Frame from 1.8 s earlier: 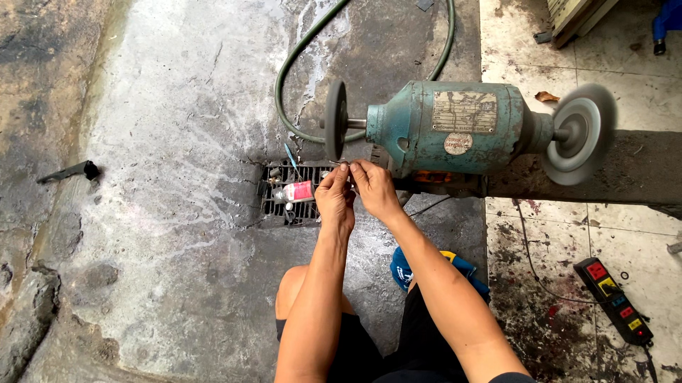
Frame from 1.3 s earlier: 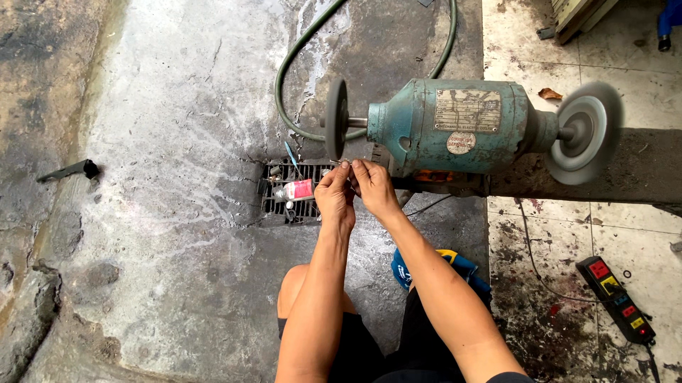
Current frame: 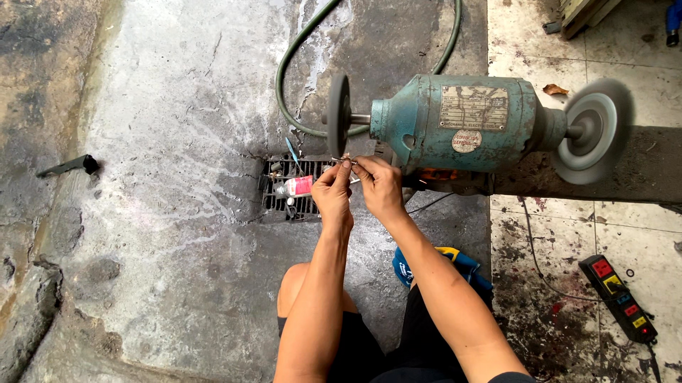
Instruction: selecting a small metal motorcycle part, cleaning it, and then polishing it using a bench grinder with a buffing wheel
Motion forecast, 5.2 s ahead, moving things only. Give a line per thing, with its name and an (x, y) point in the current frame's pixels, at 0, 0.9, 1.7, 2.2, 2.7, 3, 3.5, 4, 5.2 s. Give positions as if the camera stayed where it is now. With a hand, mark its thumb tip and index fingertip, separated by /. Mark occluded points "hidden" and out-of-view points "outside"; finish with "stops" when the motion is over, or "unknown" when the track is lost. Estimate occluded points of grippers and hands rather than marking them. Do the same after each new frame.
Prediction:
small thin metal pin: (342, 160) (343, 160) (342, 159) (340, 159) (341, 159) (341, 160) (339, 173) (384, 236) (339, 164)
left hand: (349, 162)/(348, 165) (351, 163)/(351, 162) (351, 162)/(351, 165) (351, 162)/(351, 167) (350, 161)/(351, 166) (351, 160)/(351, 164) (333, 178)/(327, 166) (333, 197)/(327, 205) (345, 171)/(345, 170)
right hand: (355, 163)/(350, 162) (355, 159)/(355, 184) (355, 155)/(355, 180) (356, 155)/(355, 179) (355, 155)/(354, 180) (355, 155)/(353, 180) (350, 172)/(349, 185) (391, 234)/(387, 235) (352, 165)/(345, 168)

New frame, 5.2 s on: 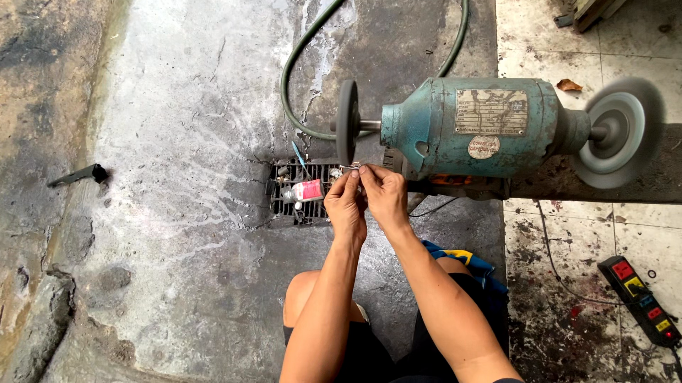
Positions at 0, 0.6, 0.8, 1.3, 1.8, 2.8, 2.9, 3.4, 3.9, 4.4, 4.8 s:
right hand: (364, 166)/(357, 170) (361, 165)/(355, 165) (362, 164)/(357, 166) (363, 163)/(356, 167) (364, 165)/(358, 171) (368, 162)/(367, 185) (369, 162)/(368, 186) (367, 158)/(369, 186) (366, 161)/(364, 178) (361, 166)/(360, 171) (366, 166)/(363, 178)

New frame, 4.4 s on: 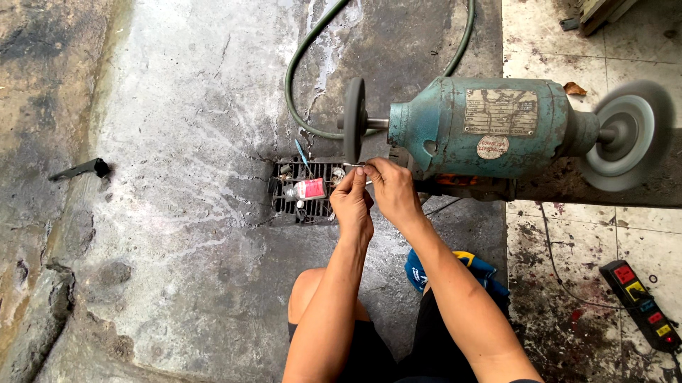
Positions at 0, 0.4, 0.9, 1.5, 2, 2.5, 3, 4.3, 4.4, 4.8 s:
right hand: (365, 165)/(363, 170) (370, 165)/(366, 176) (372, 160)/(374, 187) (371, 161)/(373, 186) (369, 175)/(365, 168) (370, 172)/(365, 166) (371, 171)/(367, 169) (371, 163)/(370, 179) (372, 162)/(371, 179) (367, 171)/(361, 176)

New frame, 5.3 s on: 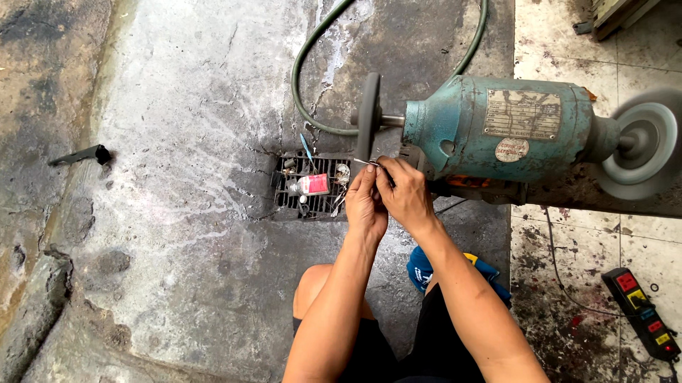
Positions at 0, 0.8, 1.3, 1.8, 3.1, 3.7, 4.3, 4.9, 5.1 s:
small thin metal pin: (367, 163) (366, 166) (363, 176) (369, 177) (361, 162) (366, 166) (366, 179) (369, 164) (370, 165)
left hand: (372, 170)/(371, 168) (374, 171)/(374, 173) (373, 182)/(361, 183) (372, 186)/(366, 183) (357, 165)/(354, 165) (360, 174)/(356, 172) (373, 188)/(370, 182) (380, 169)/(379, 168) (380, 168)/(379, 169)
right hand: (378, 168)/(374, 164) (384, 166)/(382, 183) (377, 183)/(372, 179) (368, 194)/(369, 185) (359, 172)/(356, 164) (359, 173)/(358, 167) (371, 187)/(375, 181) (387, 168)/(379, 168) (387, 168)/(381, 167)

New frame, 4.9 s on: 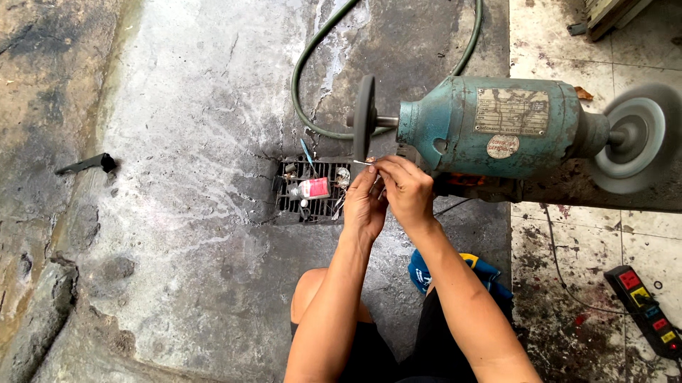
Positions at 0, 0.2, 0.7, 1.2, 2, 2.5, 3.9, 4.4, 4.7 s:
left hand: (375, 167)/(375, 167) (376, 167)/(375, 168) (376, 163)/(374, 167) (375, 163)/(374, 167) (383, 165)/(381, 171) (380, 170)/(368, 171) (381, 161)/(364, 170) (380, 167)/(360, 178) (379, 173)/(369, 179)

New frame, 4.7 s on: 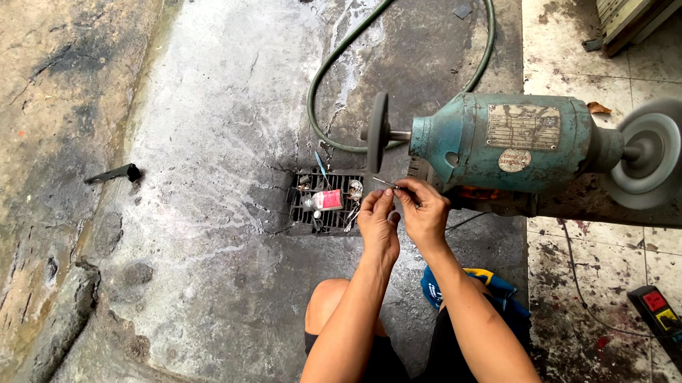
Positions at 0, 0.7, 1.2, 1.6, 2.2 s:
small thin metal pin: (386, 183) (378, 178) (383, 185) (405, 205) (438, 244)
left hand: (391, 189)/(381, 195) (392, 181)/(389, 180) (395, 188)/(392, 189) (421, 209)/(414, 211) (435, 250)/(432, 247)
right hand: (396, 187)/(396, 184) (397, 180)/(390, 179) (399, 188)/(392, 186) (438, 222)/(469, 204) (490, 316)/(495, 290)

